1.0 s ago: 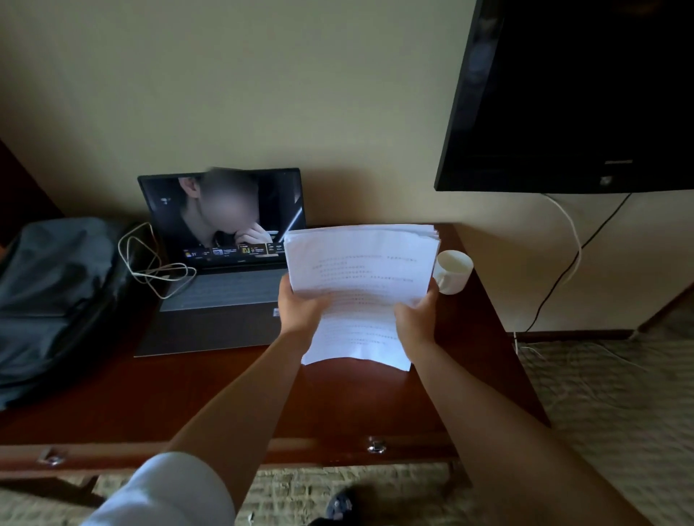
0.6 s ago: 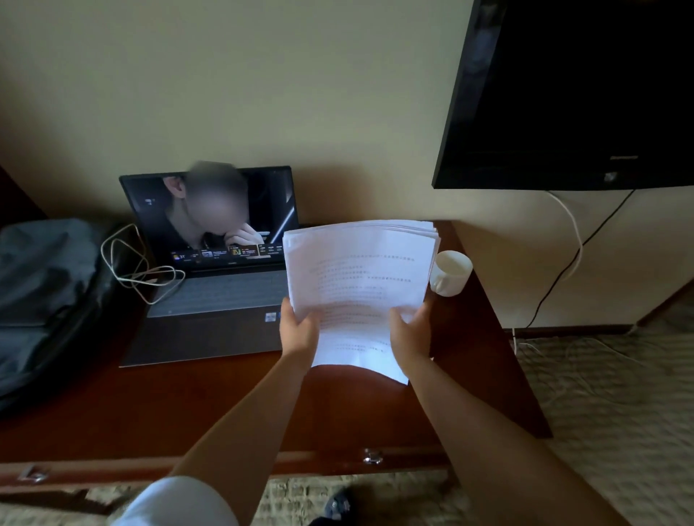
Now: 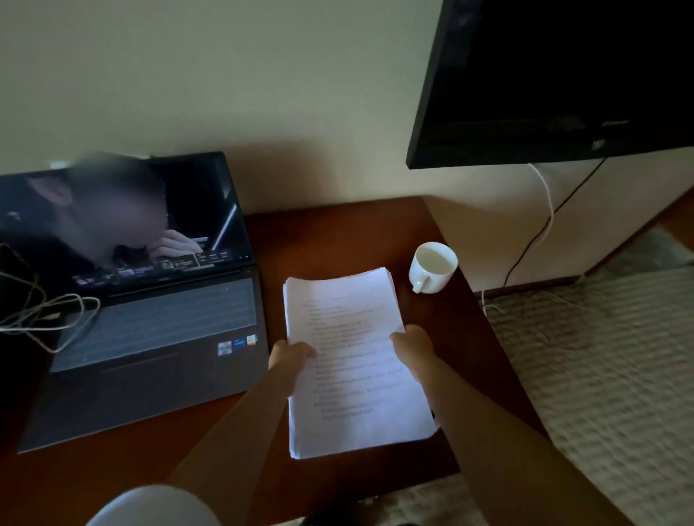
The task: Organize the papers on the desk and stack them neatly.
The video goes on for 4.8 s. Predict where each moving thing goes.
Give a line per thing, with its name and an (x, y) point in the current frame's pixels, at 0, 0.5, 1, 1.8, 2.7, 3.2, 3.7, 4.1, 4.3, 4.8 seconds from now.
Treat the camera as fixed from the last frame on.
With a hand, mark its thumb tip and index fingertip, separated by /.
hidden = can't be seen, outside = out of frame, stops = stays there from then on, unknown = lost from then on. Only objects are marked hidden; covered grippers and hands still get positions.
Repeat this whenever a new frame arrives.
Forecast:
stack of printed papers: (351, 358) (355, 374) (422, 397) (427, 357) (425, 356) (423, 340) (426, 339) (428, 339) stops
left hand: (313, 355)/(302, 348) (319, 363)/(313, 346) (408, 410)/(399, 392) (403, 356)/(397, 338) (385, 354)/(385, 350) (382, 334)/(381, 333) (391, 344)/(394, 337) (394, 341)/(396, 336) (390, 335)/(399, 333) (371, 291)/(375, 287)
right hand: (395, 338)/(393, 334) (405, 323)/(417, 322) (458, 361)/(466, 344) (485, 329)/(467, 316) (487, 340)/(473, 322) (480, 321)/(466, 308) (480, 331)/(480, 314) (469, 327)/(470, 306) (451, 319)/(445, 302) (420, 271)/(418, 268)

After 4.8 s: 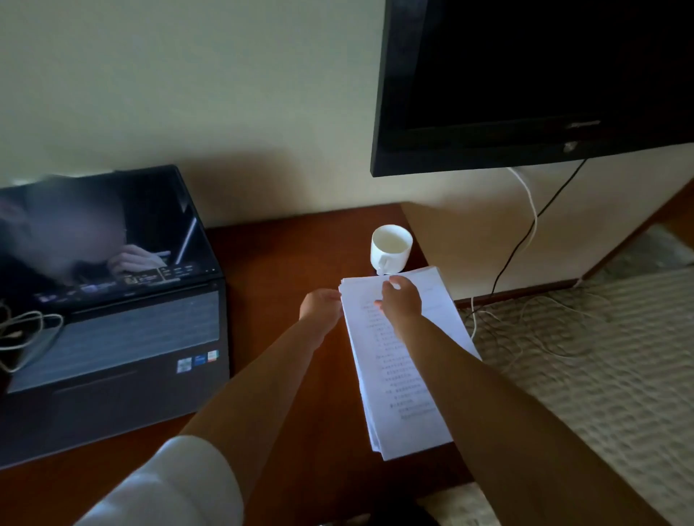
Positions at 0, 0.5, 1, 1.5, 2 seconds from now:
white mug: (390, 249) (387, 240) (366, 205) (369, 200) (369, 198)
left hand: (337, 303)/(342, 299) (344, 269)/(347, 263) (349, 234)/(360, 219) (355, 227)/(360, 213) (349, 229)/(355, 214)
right hand: (386, 281)/(386, 278) (379, 256)/(372, 263) (362, 219)/(352, 231) (375, 210)/(365, 220) (376, 207)/(372, 211)

